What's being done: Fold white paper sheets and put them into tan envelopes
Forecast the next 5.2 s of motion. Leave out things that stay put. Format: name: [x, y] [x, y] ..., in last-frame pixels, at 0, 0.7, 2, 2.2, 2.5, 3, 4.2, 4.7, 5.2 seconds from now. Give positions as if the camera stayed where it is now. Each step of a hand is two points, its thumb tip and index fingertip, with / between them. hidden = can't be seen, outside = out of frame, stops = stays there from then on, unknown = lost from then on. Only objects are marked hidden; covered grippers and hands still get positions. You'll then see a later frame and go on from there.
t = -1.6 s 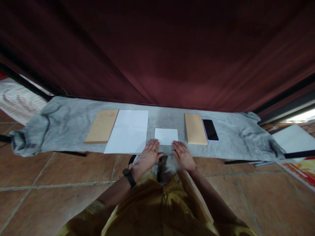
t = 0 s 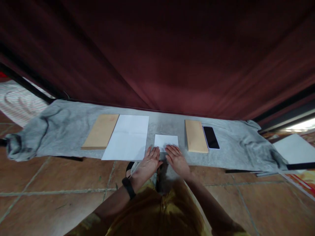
left hand: [161, 162]/[160, 152] [158, 162]/[161, 153] [159, 161]/[158, 152] [162, 159]/[159, 150] [162, 153]/[160, 145] [163, 147]/[159, 139] [169, 157]/[169, 146] [163, 157]/[161, 147] [166, 146]/[162, 138]
right hand: [167, 157]/[164, 150] [158, 147]/[154, 142] [172, 157]/[169, 150] [173, 158]/[170, 150] [174, 157]/[171, 150] [174, 151]/[172, 144] [173, 147]/[172, 140] stops

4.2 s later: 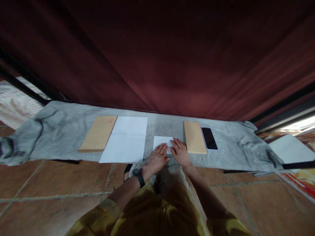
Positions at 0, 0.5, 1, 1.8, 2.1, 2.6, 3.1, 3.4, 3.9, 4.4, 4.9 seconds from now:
left hand: [168, 158]/[168, 148] [162, 159]/[160, 149] [165, 147]/[161, 139] [160, 161]/[160, 152] [158, 161]/[160, 153] [156, 161]/[158, 152] [162, 163]/[165, 154] [163, 164]/[164, 153] [158, 165]/[158, 154] [161, 167]/[161, 154] [164, 166]/[161, 153]
right hand: [172, 148]/[170, 142] [172, 149]/[170, 141] [171, 149]/[170, 142] [167, 153]/[164, 146] [165, 159]/[162, 152] [178, 162]/[176, 152] [168, 161]/[166, 153] [170, 161]/[167, 153] [176, 162]/[173, 154] stops

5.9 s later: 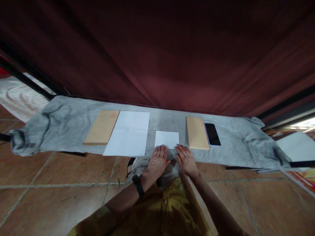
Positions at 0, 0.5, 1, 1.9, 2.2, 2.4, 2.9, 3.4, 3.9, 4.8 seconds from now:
left hand: [168, 160]/[166, 148] [166, 157]/[166, 148] [164, 156]/[163, 147] [162, 144]/[162, 138] [162, 142]/[161, 135] [161, 146]/[161, 139] [160, 156]/[160, 148] [167, 155]/[167, 148] [165, 155]/[169, 148] [156, 156]/[159, 150]
right hand: [178, 156]/[175, 148] [169, 155]/[166, 148] [174, 155]/[172, 147] [175, 147]/[173, 141] [175, 148]/[173, 141] [175, 148]/[173, 140] [175, 148]/[173, 141] [175, 148]/[173, 141] [173, 151]/[171, 144] [174, 156]/[172, 147]

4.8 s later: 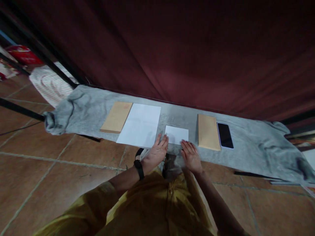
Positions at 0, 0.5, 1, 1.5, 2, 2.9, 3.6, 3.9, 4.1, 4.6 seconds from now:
small folded white paper: [177, 136] [177, 135] [177, 135] [176, 135] [177, 129] [184, 137] [176, 132] [177, 134] stops
left hand: [164, 149]/[168, 144] [164, 148]/[169, 143] [165, 138]/[165, 132] [168, 136]/[167, 136] [170, 134]/[168, 135] [166, 144]/[169, 133] [170, 134]/[163, 134] [172, 137]/[167, 137] [172, 138]/[168, 138] [172, 145]/[173, 138]
right hand: [182, 152]/[181, 142] [183, 151]/[181, 143] [185, 146]/[185, 139] [184, 147]/[184, 139] [188, 145]/[186, 138] [189, 141]/[188, 139] [192, 129]/[189, 125] [184, 145]/[180, 139] [180, 149]/[176, 142] [179, 150]/[176, 142]

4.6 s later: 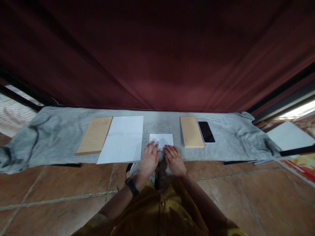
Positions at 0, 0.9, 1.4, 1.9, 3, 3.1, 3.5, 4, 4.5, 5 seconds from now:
left hand: [158, 153]/[159, 146] [164, 159]/[164, 149] [166, 158]/[167, 149] [166, 158]/[167, 149] [159, 161]/[160, 149] [158, 161]/[159, 149] [155, 161]/[155, 150] [152, 156]/[153, 148] [152, 154]/[153, 147] [164, 148]/[163, 147]
right hand: [167, 157]/[162, 149] [169, 156]/[166, 148] [169, 149]/[167, 142] [169, 144]/[168, 138] [169, 155]/[167, 147] [169, 155]/[167, 147] [169, 154]/[167, 147] [168, 139]/[165, 134] [170, 139]/[168, 139] [159, 159]/[157, 155]

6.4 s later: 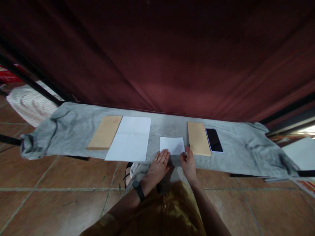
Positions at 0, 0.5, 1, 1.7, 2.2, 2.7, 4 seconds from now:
right hand: [181, 154]/[184, 147] [172, 162]/[170, 153] stops

